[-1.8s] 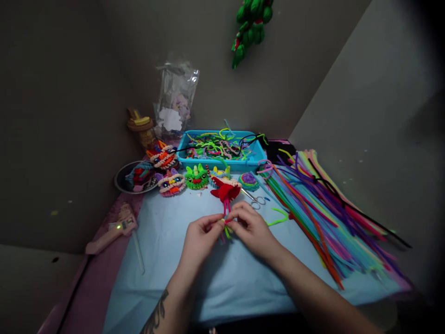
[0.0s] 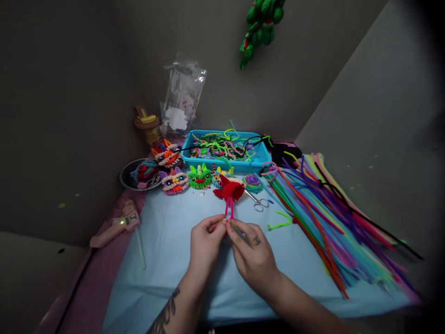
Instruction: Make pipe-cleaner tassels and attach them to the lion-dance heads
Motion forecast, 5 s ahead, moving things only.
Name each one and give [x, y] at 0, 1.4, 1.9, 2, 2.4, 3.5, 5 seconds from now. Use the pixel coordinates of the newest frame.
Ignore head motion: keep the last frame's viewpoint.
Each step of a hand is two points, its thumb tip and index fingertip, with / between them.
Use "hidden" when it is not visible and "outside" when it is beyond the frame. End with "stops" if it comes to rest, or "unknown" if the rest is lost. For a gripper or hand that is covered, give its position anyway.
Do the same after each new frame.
red lion-dance head with multicolored pipe-cleaner tassel: [229, 196] [232, 194] [233, 193] [234, 193] [234, 193] [234, 191] [234, 188]
left hand: [230, 222]/[226, 217] [230, 224]/[228, 217] [231, 221]/[229, 212] [232, 221]/[231, 211] [234, 222]/[233, 211] [234, 214]/[235, 210] [236, 212]/[240, 210]
right hand: [237, 244]/[224, 225] [235, 219]/[229, 222] [237, 218]/[233, 217] [238, 218]/[234, 218] [238, 218]/[237, 219] [239, 214]/[232, 213] [245, 211]/[238, 208]

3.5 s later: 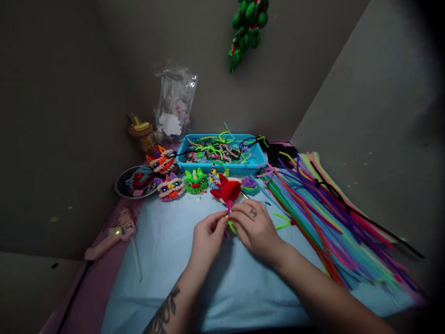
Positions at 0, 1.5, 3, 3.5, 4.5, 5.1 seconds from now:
left hand: [229, 219]/[231, 215] [231, 217]/[235, 215] [230, 211]/[229, 217] [231, 212]/[227, 217] [230, 212]/[228, 219] [225, 208]/[226, 214]

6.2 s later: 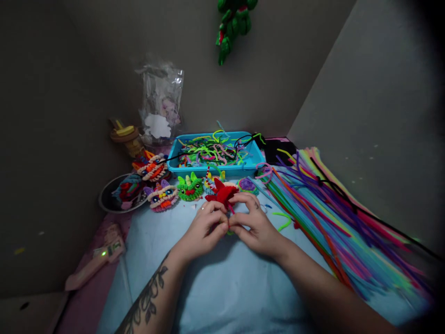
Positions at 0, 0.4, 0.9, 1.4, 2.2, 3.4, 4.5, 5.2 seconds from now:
red lion-dance head with multicolored pipe-cleaner tassel: [223, 197] [224, 198] [224, 203] [223, 205] [217, 213] [214, 221] stops
left hand: [229, 225]/[228, 232] [228, 223]/[226, 229] [225, 249]/[219, 218] [223, 238]/[222, 228] [207, 245]/[217, 234] [209, 253]/[217, 258] [202, 255]/[210, 257] [207, 245]/[209, 251]
right hand: [233, 223]/[229, 228] [235, 221]/[231, 219] [234, 216]/[225, 213] [232, 220]/[222, 218] [223, 227]/[211, 226] [220, 231]/[213, 237] [217, 253]/[220, 255] [219, 251]/[218, 255]

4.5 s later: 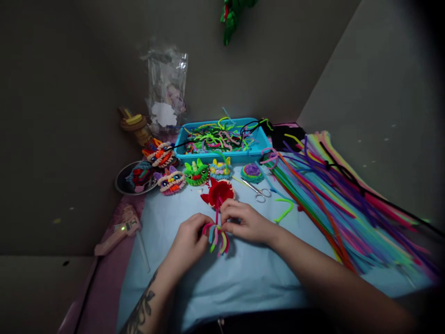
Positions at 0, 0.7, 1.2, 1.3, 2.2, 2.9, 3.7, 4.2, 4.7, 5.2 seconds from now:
left hand: [207, 230]/[215, 232] [212, 222]/[214, 227] [221, 215]/[217, 218] [221, 213]/[217, 216] [223, 219]/[220, 224] [216, 232]/[215, 234] [215, 235]/[212, 234] [217, 232]/[212, 235] [225, 242]/[219, 236] [224, 248]/[221, 239]
right hand: [221, 227]/[224, 229] [223, 226]/[222, 229] [225, 211]/[229, 218] [226, 208]/[231, 216] [228, 216]/[228, 224] [225, 226]/[227, 234] [211, 225]/[218, 227] [220, 221]/[222, 225] [220, 222]/[228, 220] [219, 219]/[228, 219]

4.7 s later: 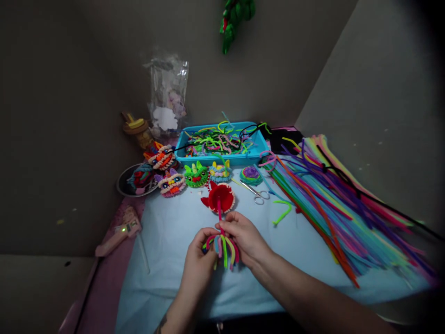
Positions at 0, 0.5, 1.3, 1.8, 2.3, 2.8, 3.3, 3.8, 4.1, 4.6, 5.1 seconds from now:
left hand: [223, 244]/[219, 238] [223, 249]/[220, 241] [222, 238]/[216, 239] [220, 233]/[215, 239] [224, 236]/[216, 243] [223, 237]/[214, 244] [221, 238]/[217, 244] [221, 237]/[218, 239] [220, 238]/[219, 241] [222, 239]/[218, 241] [224, 238]/[220, 242]
right hand: [219, 223]/[227, 221] [218, 221]/[227, 221] [218, 225]/[226, 220] [220, 231]/[227, 224] [220, 231]/[228, 225] [219, 229]/[225, 227] [220, 228]/[223, 229] [220, 227]/[225, 233] [223, 232]/[227, 233] stops

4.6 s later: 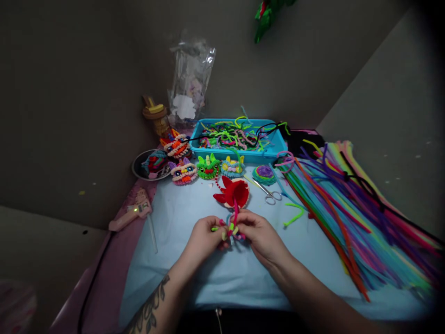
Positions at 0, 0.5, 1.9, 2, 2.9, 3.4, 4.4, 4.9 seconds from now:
left hand: [231, 231]/[227, 232] [233, 230]/[228, 234] [232, 229]/[228, 233] [233, 229]/[228, 233] [231, 240]/[227, 242] [233, 234]/[228, 241] [240, 235]/[232, 231] [236, 230]/[233, 233]
right hand: [233, 227]/[234, 225] [233, 227]/[235, 228] [249, 215]/[246, 214] [246, 211]/[246, 214] [234, 211]/[243, 219] [230, 210]/[239, 217] [232, 215]/[237, 220] [232, 215]/[237, 221]

